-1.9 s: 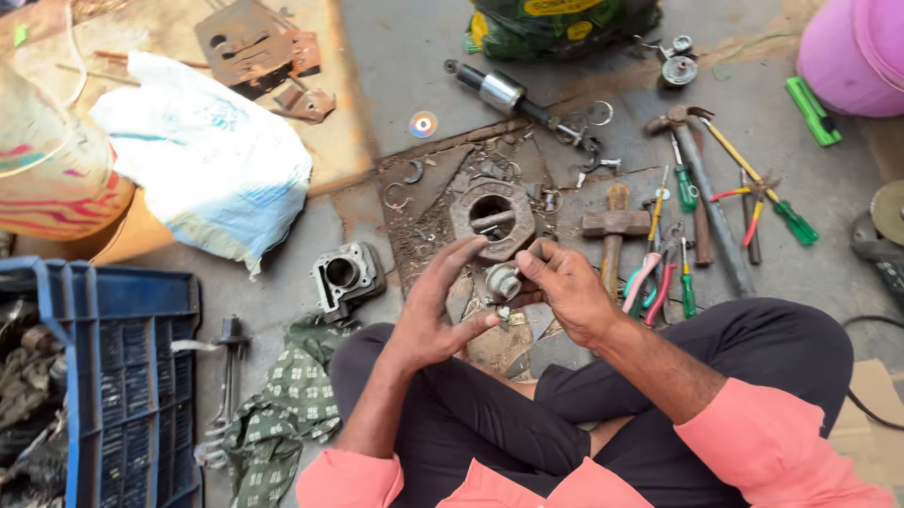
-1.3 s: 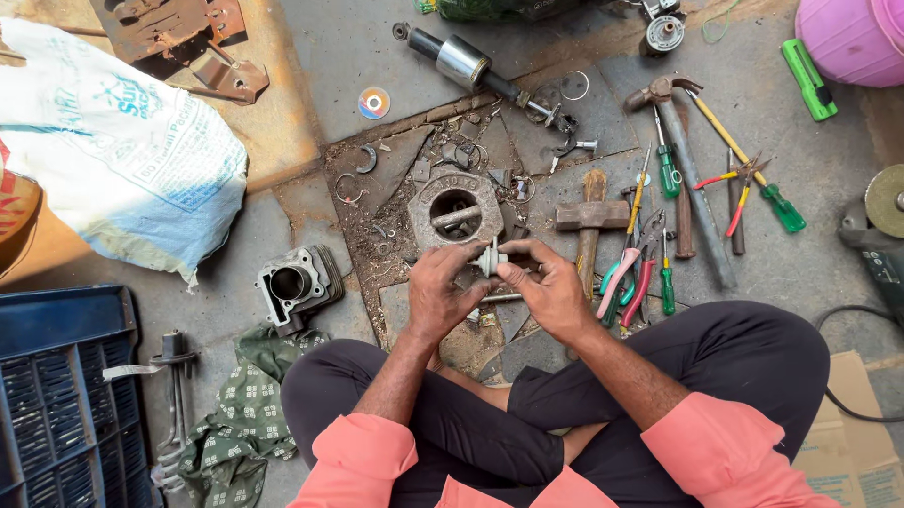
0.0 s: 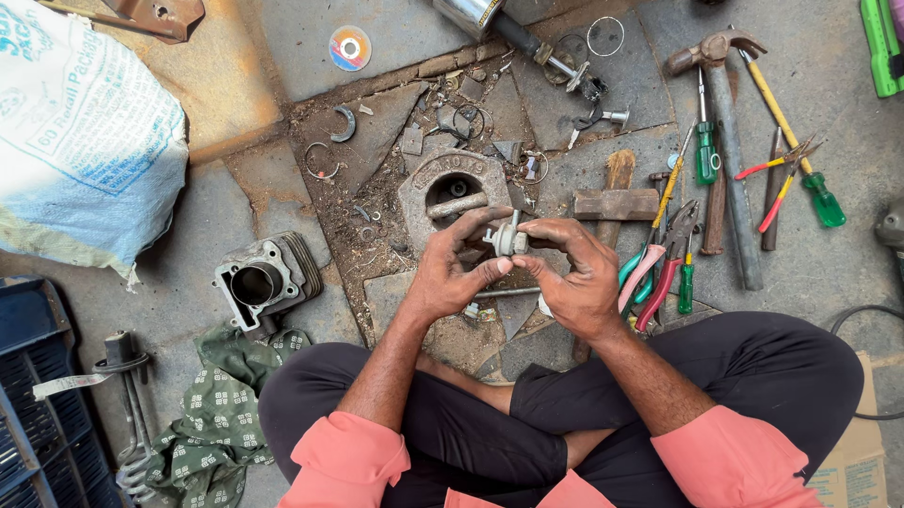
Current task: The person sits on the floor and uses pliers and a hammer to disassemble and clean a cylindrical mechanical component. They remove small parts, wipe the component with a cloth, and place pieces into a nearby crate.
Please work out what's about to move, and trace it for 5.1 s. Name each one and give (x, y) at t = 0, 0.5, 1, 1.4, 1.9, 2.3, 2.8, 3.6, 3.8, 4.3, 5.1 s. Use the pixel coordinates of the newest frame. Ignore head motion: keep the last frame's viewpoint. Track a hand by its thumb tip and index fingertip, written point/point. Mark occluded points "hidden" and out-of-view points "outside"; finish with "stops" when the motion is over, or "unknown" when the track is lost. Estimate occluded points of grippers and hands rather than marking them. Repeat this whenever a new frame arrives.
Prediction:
small grey cylindrical metal component: (506, 238) (481, 220) (452, 219) (440, 203) (449, 210) (479, 195) (485, 195) (489, 201) (489, 201) (487, 198) (480, 197)
pliers with pink and red handles: (658, 264) (658, 264) (658, 264) (658, 264) (658, 264) (658, 264) (658, 264) (658, 264) (658, 264) (658, 264) (690, 259)
left hand: (509, 267)/(505, 217) (489, 243)/(478, 205) (467, 232)/(445, 200) (451, 224)/(428, 195) (446, 228)/(442, 195) (483, 214)/(469, 190) (497, 215)/(484, 176) (494, 220)/(485, 185) (494, 219)/(486, 185) (493, 217)/(484, 183) (486, 217)/(476, 183)
right hand: (518, 261)/(527, 231) (522, 259)/(534, 230) (521, 261)/(525, 235) (524, 263)/(528, 242) (522, 272)/(525, 251) (518, 273)/(522, 252) (522, 248)/(522, 229) (503, 210)/(503, 185) (513, 213)/(518, 185) (706, 210)/(719, 194) (679, 239)/(723, 214)

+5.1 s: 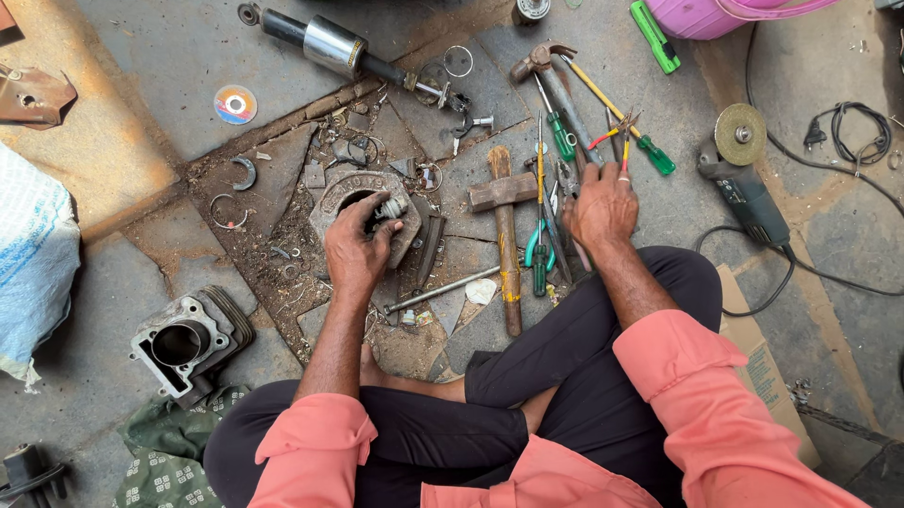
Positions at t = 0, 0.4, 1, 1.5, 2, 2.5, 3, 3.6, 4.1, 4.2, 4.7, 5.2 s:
steel chisel with mushroomed head: (557, 240) (557, 242) (605, 168) (488, 200) (478, 198) (451, 193) (443, 190) (435, 182) (444, 171) (435, 172) (430, 169) (421, 163)
left hand: (401, 223)/(385, 195) (403, 220)/(391, 189) (412, 221)/(398, 192) (413, 222)/(401, 192) (414, 223)/(402, 191) (411, 220)/(399, 189) (408, 217)/(395, 190) (404, 218)/(393, 193) (406, 216)/(393, 188) (404, 217)/(391, 189) (402, 221)/(386, 185) (451, 199)/(405, 118)
right hand: (564, 211)/(591, 184) (541, 231)/(562, 209) (594, 179)/(591, 174) (457, 207)/(483, 192) (447, 209)/(467, 192) (425, 206)/(444, 180) (419, 207)/(433, 186) (416, 201)/(425, 182) (419, 195)/(431, 182) (417, 194)/(427, 179) stops

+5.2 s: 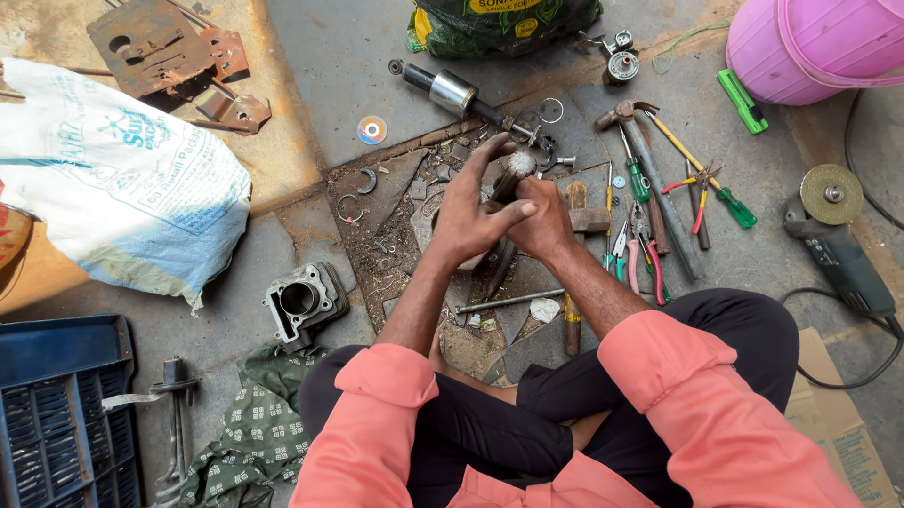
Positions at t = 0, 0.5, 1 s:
steel chisel with mushroomed head: (508, 183) (511, 189) (495, 195)
left hand: (530, 206)/(499, 140) (551, 166)/(545, 178) (533, 168)/(510, 197)
right hand: (497, 210)/(507, 203) (506, 218)/(512, 204) (662, 207)/(689, 182)

